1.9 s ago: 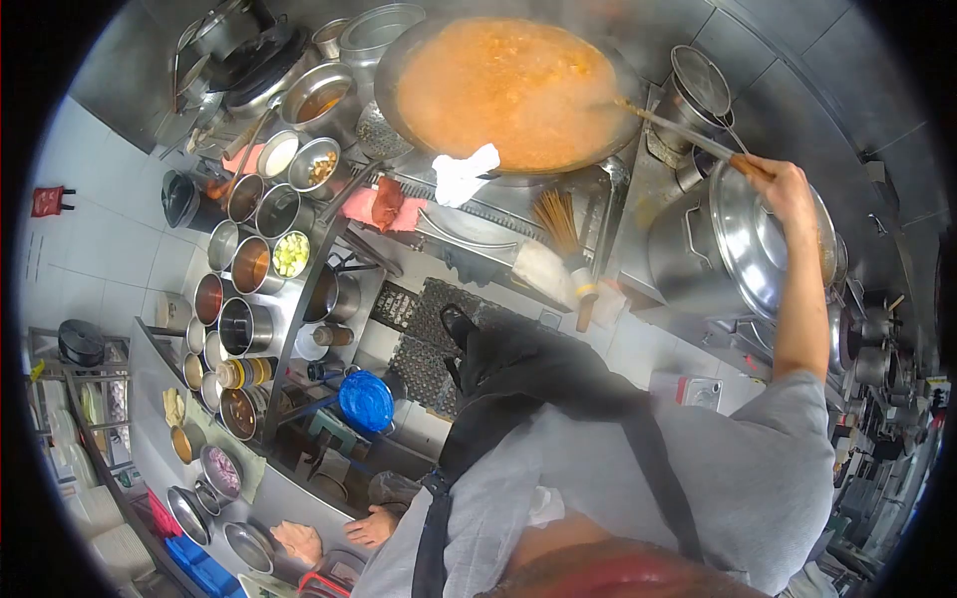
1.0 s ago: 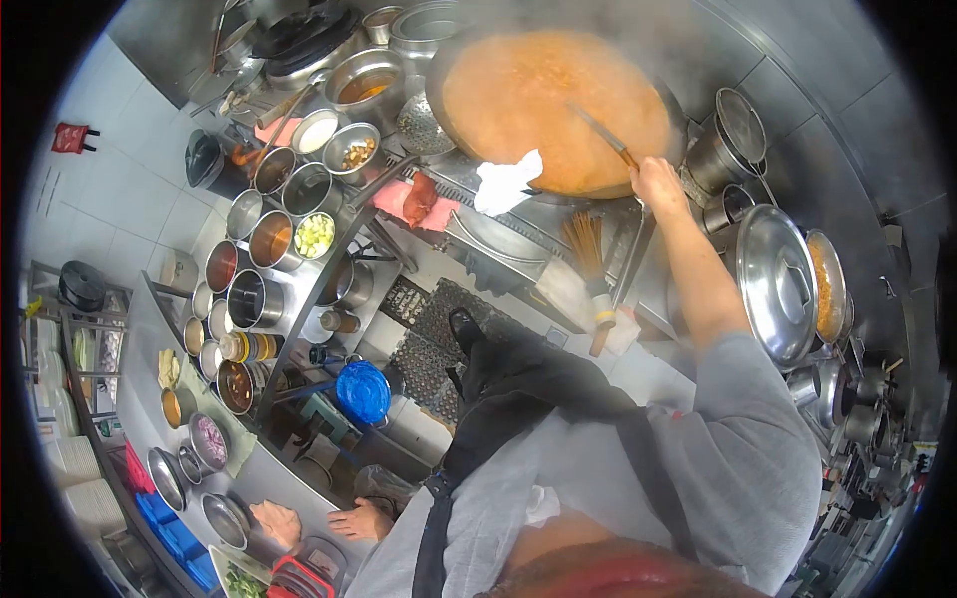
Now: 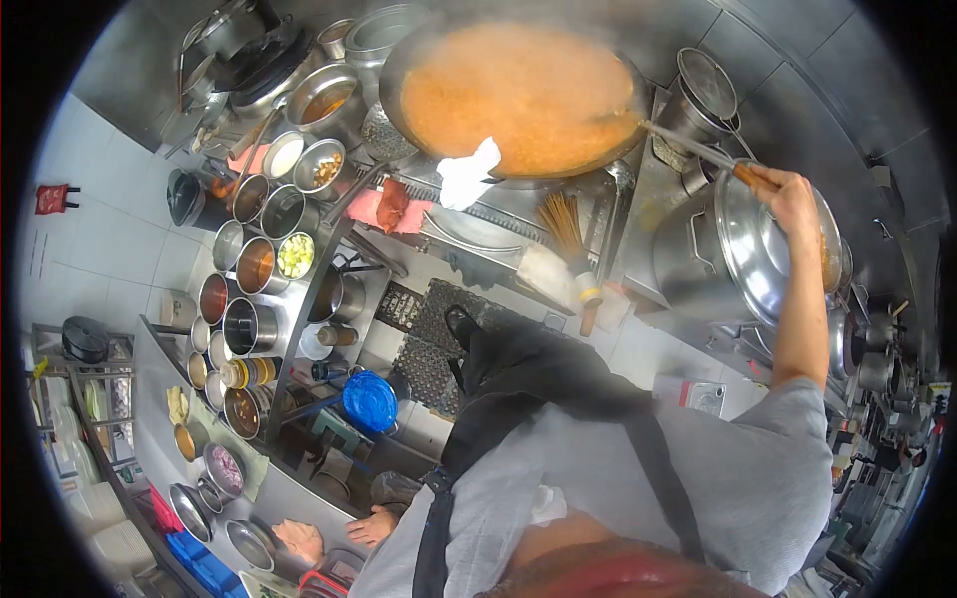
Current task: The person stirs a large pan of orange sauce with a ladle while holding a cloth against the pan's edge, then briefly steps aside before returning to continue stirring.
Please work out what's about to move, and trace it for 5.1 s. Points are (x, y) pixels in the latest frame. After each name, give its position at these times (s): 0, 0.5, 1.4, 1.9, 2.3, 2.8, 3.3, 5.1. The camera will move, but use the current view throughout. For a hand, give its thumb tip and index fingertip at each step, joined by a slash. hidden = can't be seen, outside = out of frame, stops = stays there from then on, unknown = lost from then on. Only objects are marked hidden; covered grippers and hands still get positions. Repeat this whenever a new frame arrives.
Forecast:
long metal spatula with wooden handle: (686, 144) (584, 153) (606, 82) (684, 152) (594, 152) (557, 81) (652, 102) (649, 100)
right hand: (755, 183)/(754, 160) (645, 188)/(640, 163) (655, 109)/(656, 100) (752, 197)/(750, 171) (652, 193)/(643, 170) (590, 100)/(586, 90) (706, 136)/(708, 122) (698, 134)/(700, 119)

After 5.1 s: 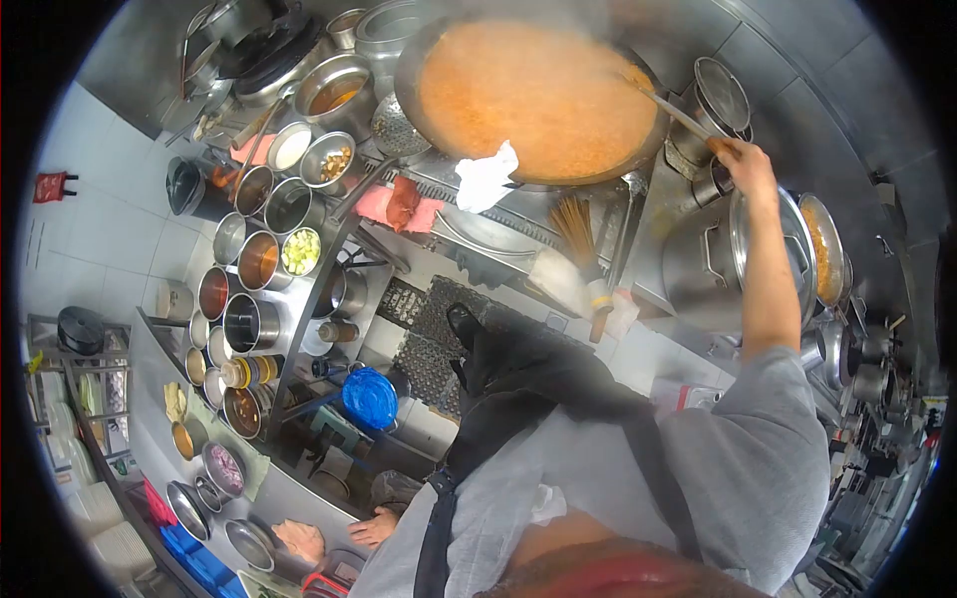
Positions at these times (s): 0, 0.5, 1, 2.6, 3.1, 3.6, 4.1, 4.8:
long metal spatula with wooden handle: (673, 112) (671, 182) (570, 133) (595, 154) (583, 82) (689, 113) (662, 175) (546, 93)
right hand: (720, 150)/(722, 135) (731, 226)/(734, 202) (604, 164)/(599, 143) (641, 191)/(636, 167) (609, 105)/(608, 96) (740, 149)/(740, 134) (726, 219)/(728, 192) (585, 122)/(585, 105)

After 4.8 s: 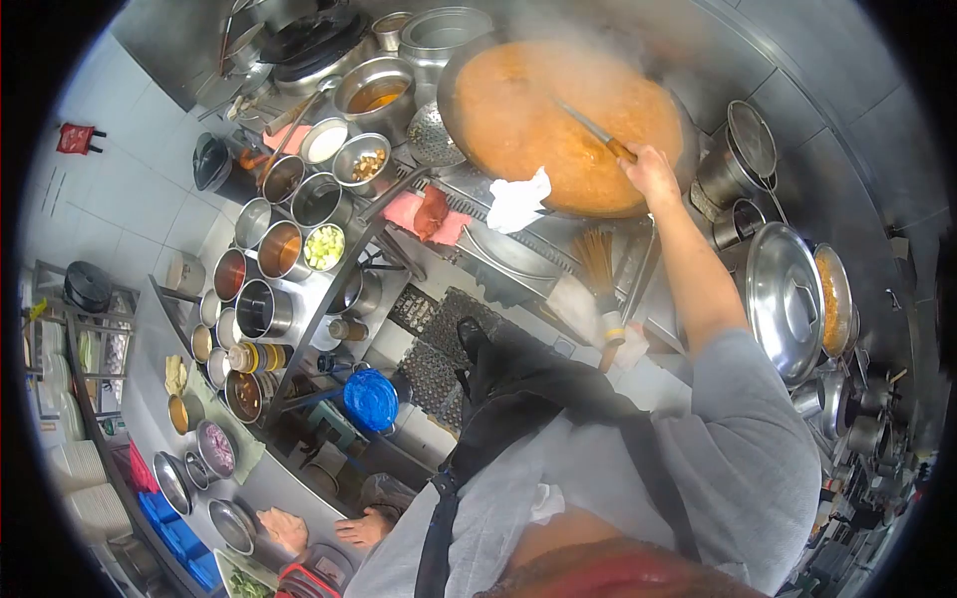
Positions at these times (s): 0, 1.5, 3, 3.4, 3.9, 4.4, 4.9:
long metal spatula with wooden handle: (586, 124) (631, 191) (699, 219) (623, 174) (647, 124) (725, 182) (649, 198)
right hand: (620, 157)/(622, 140) (672, 233)/(667, 208) (752, 266)/(753, 240) (660, 216)/(655, 190) (678, 158)/(680, 157) (774, 230)/(778, 210) (696, 243)/(695, 219)

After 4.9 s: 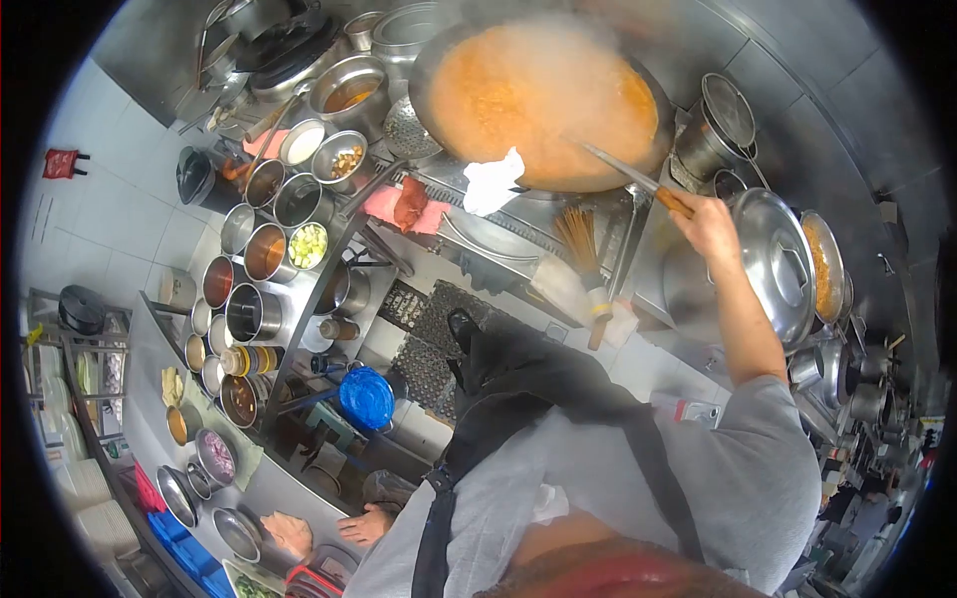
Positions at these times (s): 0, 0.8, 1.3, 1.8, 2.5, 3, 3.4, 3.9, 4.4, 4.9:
long metal spatula with wooden handle: (622, 167) (637, 101) (703, 167) (589, 161) (552, 70) (668, 137) (694, 213) (611, 217) (577, 186) (565, 110)
right hand: (674, 209)/(670, 185) (668, 126)/(670, 116) (757, 206)/(759, 183) (652, 205)/(654, 180) (595, 104)/(598, 88) (746, 206)/(751, 179) (765, 273)/(770, 243) (648, 284)/(656, 251) (655, 351)/(660, 325) (650, 412)/(652, 405)

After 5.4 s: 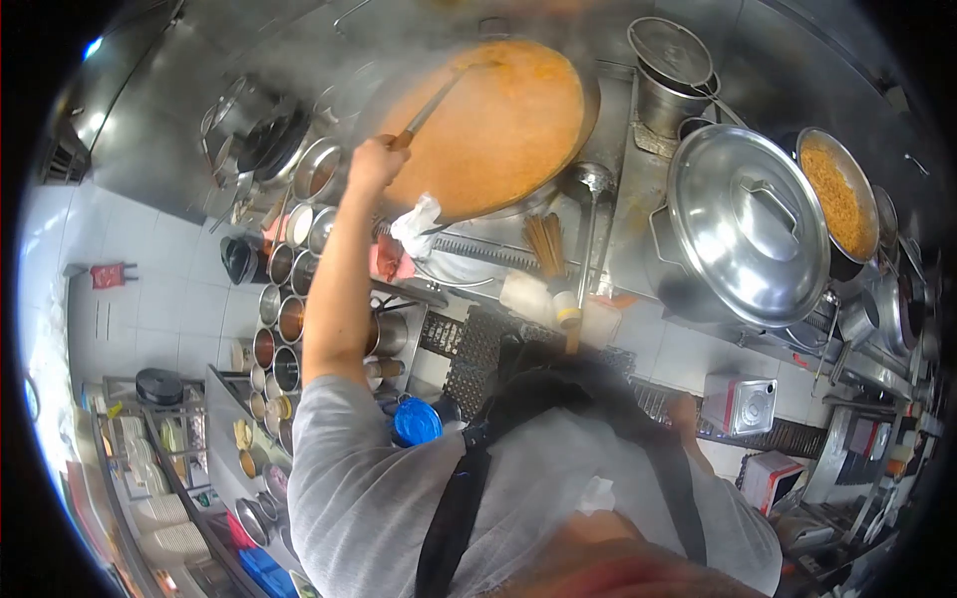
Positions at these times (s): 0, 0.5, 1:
long metal spatula with wooden handle: (431, 105) (316, 207) (364, 220)
left hand: (404, 149)/(393, 137) (259, 278)/(257, 250) (327, 259)/(327, 243)
right hand: (668, 398)/(670, 394) (672, 368)/(671, 362) (663, 366)/(662, 360)

